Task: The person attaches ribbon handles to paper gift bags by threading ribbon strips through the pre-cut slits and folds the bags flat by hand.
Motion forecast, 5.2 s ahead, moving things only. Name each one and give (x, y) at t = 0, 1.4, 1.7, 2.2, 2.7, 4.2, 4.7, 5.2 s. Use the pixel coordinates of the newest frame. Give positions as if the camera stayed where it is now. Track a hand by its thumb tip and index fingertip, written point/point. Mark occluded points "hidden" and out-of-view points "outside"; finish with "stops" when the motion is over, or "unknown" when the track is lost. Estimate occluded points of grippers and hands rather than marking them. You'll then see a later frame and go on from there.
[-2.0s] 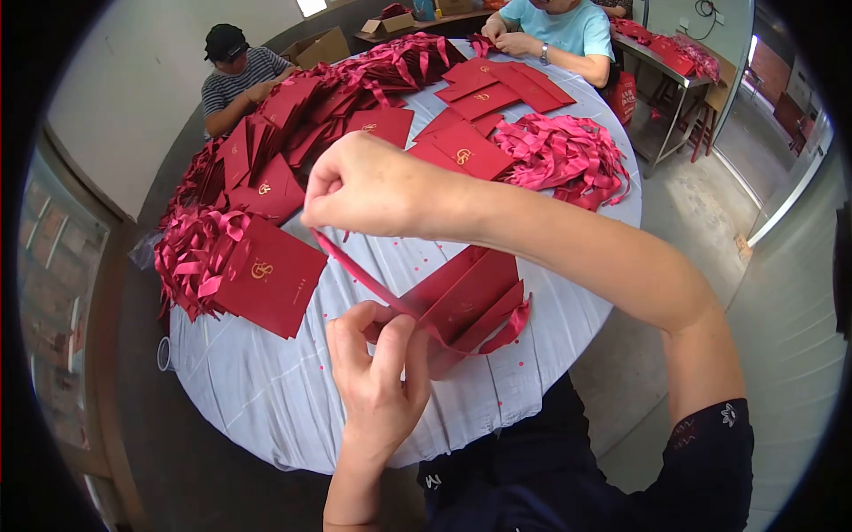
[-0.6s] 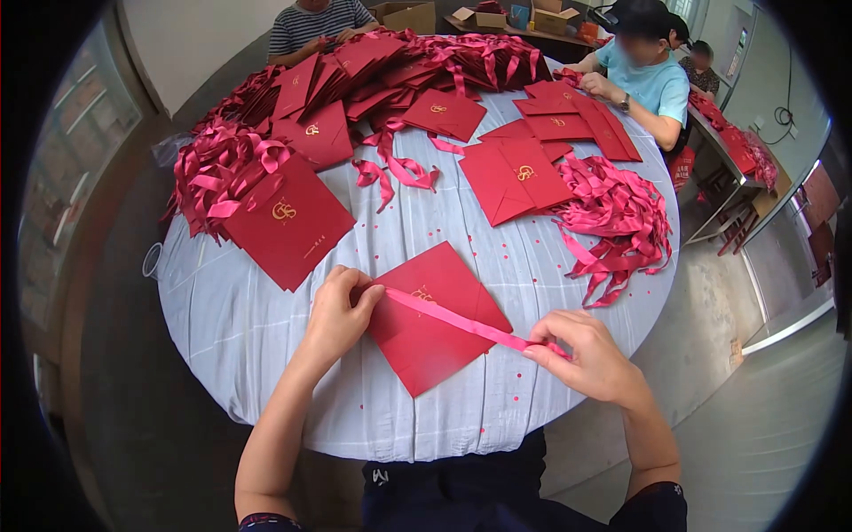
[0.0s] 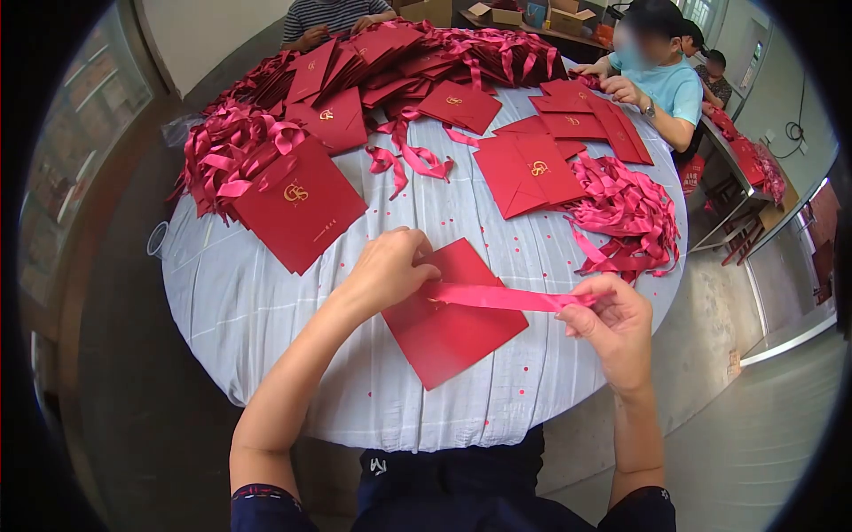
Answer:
red paper gift bag: (453, 317) (519, 289) (525, 293) (512, 289) (514, 289) (542, 289) (548, 282) (547, 302)
pink satin ribbon: (503, 298) (506, 384) (513, 386) (511, 373) (513, 370) (531, 349) (532, 357) (547, 351)
left hand: (428, 266)/(421, 253) (517, 265)/(517, 257) (526, 267)/(525, 257) (503, 256)/(517, 247) (505, 257)/(518, 248) (527, 275)/(537, 260) (531, 284)/(550, 270) (530, 286)/(548, 266)
right hand: (562, 310)/(568, 298) (543, 287)/(543, 323) (541, 289)/(538, 319) (542, 287)/(537, 301) (539, 282)/(539, 294) (556, 285)/(566, 283) (553, 285)/(570, 283) (568, 283)/(580, 257)

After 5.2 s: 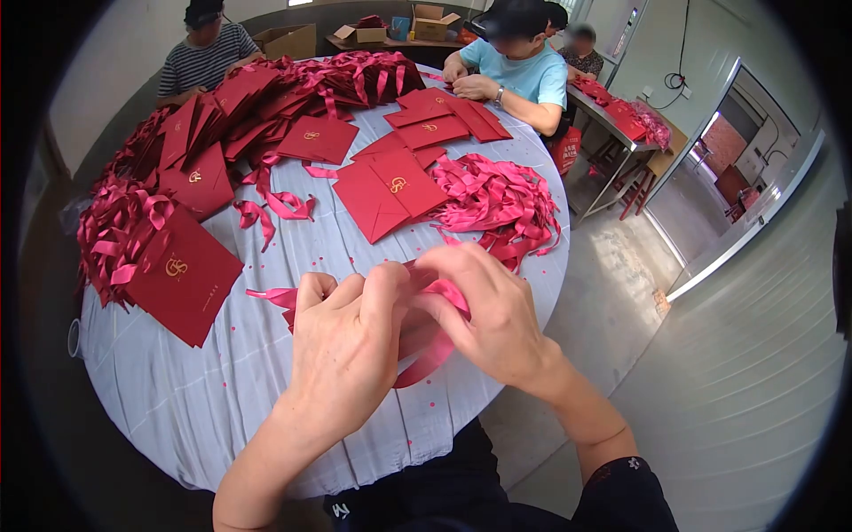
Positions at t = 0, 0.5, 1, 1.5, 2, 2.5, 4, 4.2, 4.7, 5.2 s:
red paper gift bag: (410, 319) (418, 330) (424, 325) (427, 315) (416, 323) (369, 340) (385, 415) stops
pink satin ribbon: (426, 364) (445, 369) (448, 376) (423, 351) (421, 328) (380, 375) (343, 316) (341, 312) (339, 306) (337, 306)
left hand: (390, 308)/(399, 286) (397, 312)/(398, 291) (399, 320)/(405, 307) (401, 319)/(408, 311) (391, 317)/(403, 304) (289, 322)/(296, 330) (388, 431)/(381, 370) (389, 431)/(384, 369) unknown
right hand: (429, 294)/(431, 267) (414, 302)/(415, 298) (417, 308)/(412, 306) (401, 210)/(384, 219) (416, 276)/(394, 276) (390, 257)/(379, 268) (346, 326)/(355, 322) (343, 318)/(352, 316) (341, 311)/(348, 307) (344, 293)/(349, 273)

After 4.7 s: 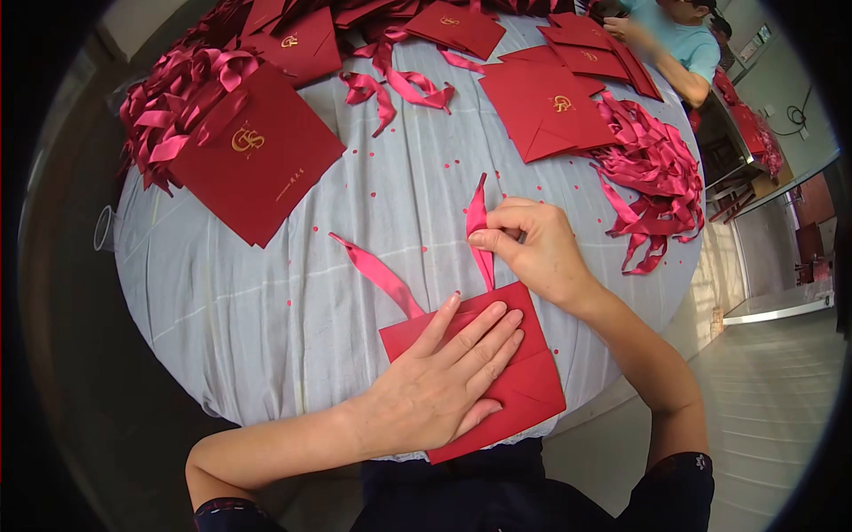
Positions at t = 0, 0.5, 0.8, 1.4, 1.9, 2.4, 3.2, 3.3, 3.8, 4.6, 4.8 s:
red paper gift bag: (491, 377) (490, 375) (493, 384) (493, 384) (493, 384) (495, 381) (483, 373) (483, 373) (483, 373) (479, 392) (508, 390)
pink satin ribbon: (478, 233) (475, 232) (469, 239) (380, 277) (398, 266) (453, 319) (453, 319) (453, 319) (453, 319) (446, 340) (458, 334)
stack of flat red gift bags: (547, 109) (547, 109) (547, 109) (547, 109) (547, 109) (547, 109) (560, 102) (551, 95) (469, 59) stops
bunch of pink ribbons: (650, 173) (650, 173) (650, 173) (650, 173) (650, 173) (650, 173) (648, 162) (636, 152) (568, 116) (603, 128) (603, 128)
pink satin ribbon: hidden hidden hidden hidden hidden hidden hidden hidden hidden (728, 123) (758, 72)
right hand: (476, 239)/(484, 235) (491, 218)/(503, 194) (481, 247)/(458, 216) (403, 259)/(387, 228) (406, 262)/(417, 258) (619, 201)/(627, 196) (645, 209)/(693, 159) (631, 198)/(673, 147) (593, 157)/(619, 99) (736, 74)/(705, 58) unknown

